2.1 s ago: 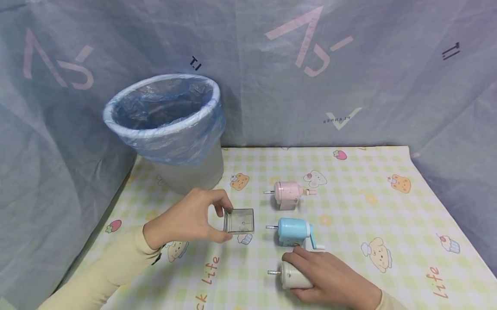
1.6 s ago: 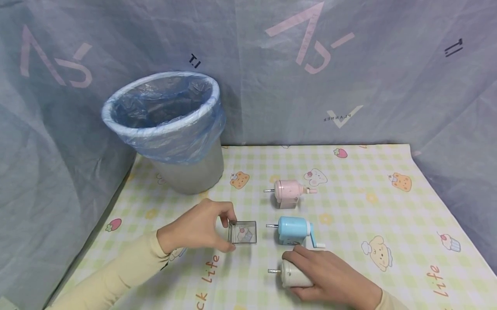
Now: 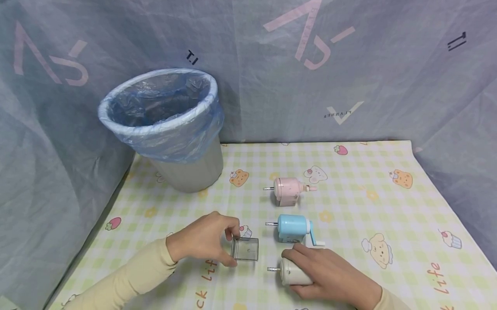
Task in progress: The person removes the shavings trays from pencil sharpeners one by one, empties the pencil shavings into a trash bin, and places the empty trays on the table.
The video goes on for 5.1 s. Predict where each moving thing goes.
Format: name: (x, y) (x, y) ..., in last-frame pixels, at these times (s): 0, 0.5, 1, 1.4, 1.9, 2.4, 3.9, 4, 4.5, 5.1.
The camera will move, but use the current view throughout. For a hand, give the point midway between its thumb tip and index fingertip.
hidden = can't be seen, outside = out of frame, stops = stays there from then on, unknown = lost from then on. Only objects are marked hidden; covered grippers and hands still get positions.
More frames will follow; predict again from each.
clear gray shavings tray: (245, 249) (246, 252) (247, 262) (248, 264) (249, 266) (250, 269) stops
left hand: (237, 256) (237, 259) (239, 266) (240, 269) (241, 272) (241, 275) (242, 276) (242, 276) (243, 277) (246, 269)

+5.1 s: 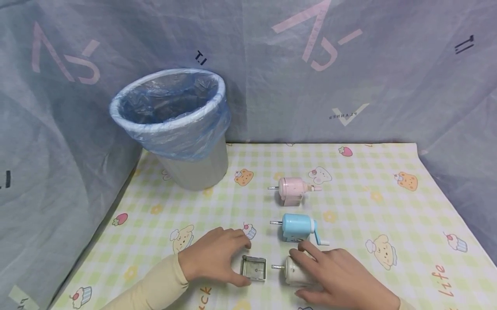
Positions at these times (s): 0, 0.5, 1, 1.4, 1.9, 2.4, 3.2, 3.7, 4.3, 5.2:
left hand: (251, 267) (250, 242) (254, 222) (261, 220) (263, 221) (265, 223) (268, 226) stops
right hand: (293, 276) (312, 234) (310, 219) (299, 222) (295, 226) stops

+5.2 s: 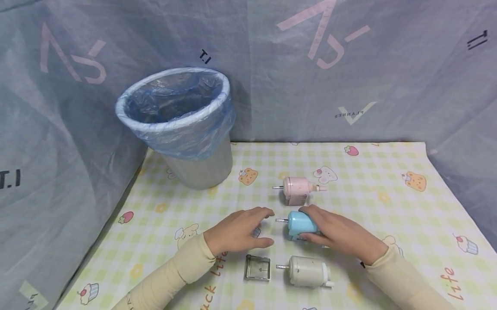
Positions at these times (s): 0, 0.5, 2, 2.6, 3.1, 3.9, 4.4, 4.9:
left hand: (275, 228) (275, 226) (294, 226) (299, 228) stops

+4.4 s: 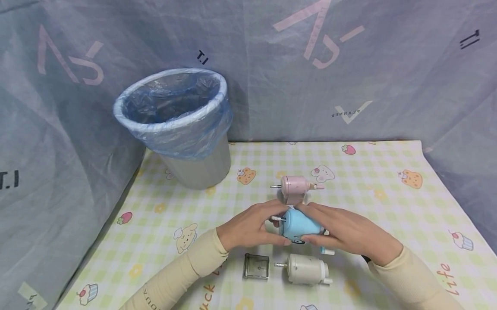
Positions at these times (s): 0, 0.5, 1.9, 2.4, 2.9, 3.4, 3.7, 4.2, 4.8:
blue pencil sharpener: (301, 225) (301, 226) (302, 225) (301, 226) (302, 227) (302, 226) (302, 226) (302, 227) (312, 223)
clear blue shavings tray: (283, 228) (283, 229) (283, 229) (282, 229) (282, 229) (281, 229) (280, 229) (280, 228) (277, 220)
left hand: (295, 228) (295, 229) (293, 227) (292, 227) (287, 232) (285, 231) (285, 230) (284, 230) (272, 221)

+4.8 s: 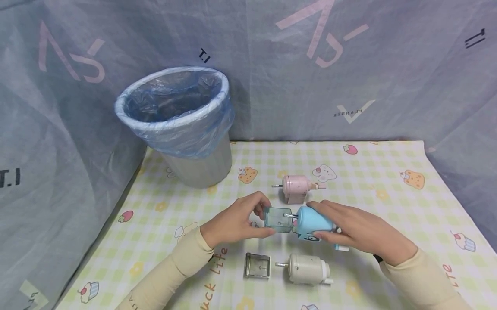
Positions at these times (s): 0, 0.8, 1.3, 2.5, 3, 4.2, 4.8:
blue pencil sharpener: (314, 223) (316, 222) (316, 222) (310, 226) (308, 229) stops
clear blue shavings tray: (278, 220) (274, 215) (271, 213) (268, 212) (269, 212) (268, 212) (266, 210)
left hand: (273, 221) (269, 218) (266, 215) (263, 214) (263, 214) (263, 216) (259, 213)
right hand: (312, 222) (314, 221) (314, 221) (308, 226) (307, 228) (304, 232) (304, 232)

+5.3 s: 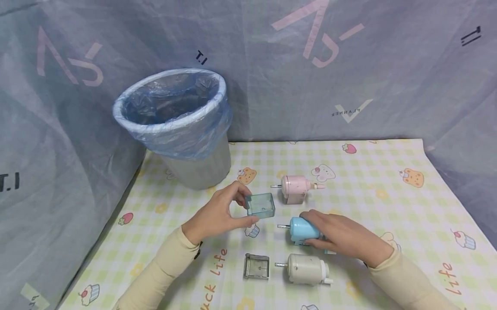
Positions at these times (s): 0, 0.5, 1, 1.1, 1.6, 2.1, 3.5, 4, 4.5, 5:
clear blue shavings tray: (260, 206) (256, 202) (241, 191) (237, 189) (227, 184) (212, 176) (163, 133) (157, 117) (148, 95) (146, 77)
left hand: (254, 209) (250, 206) (234, 196) (230, 194) (220, 189) (203, 182) (151, 135) (145, 119) (138, 98) (136, 77)

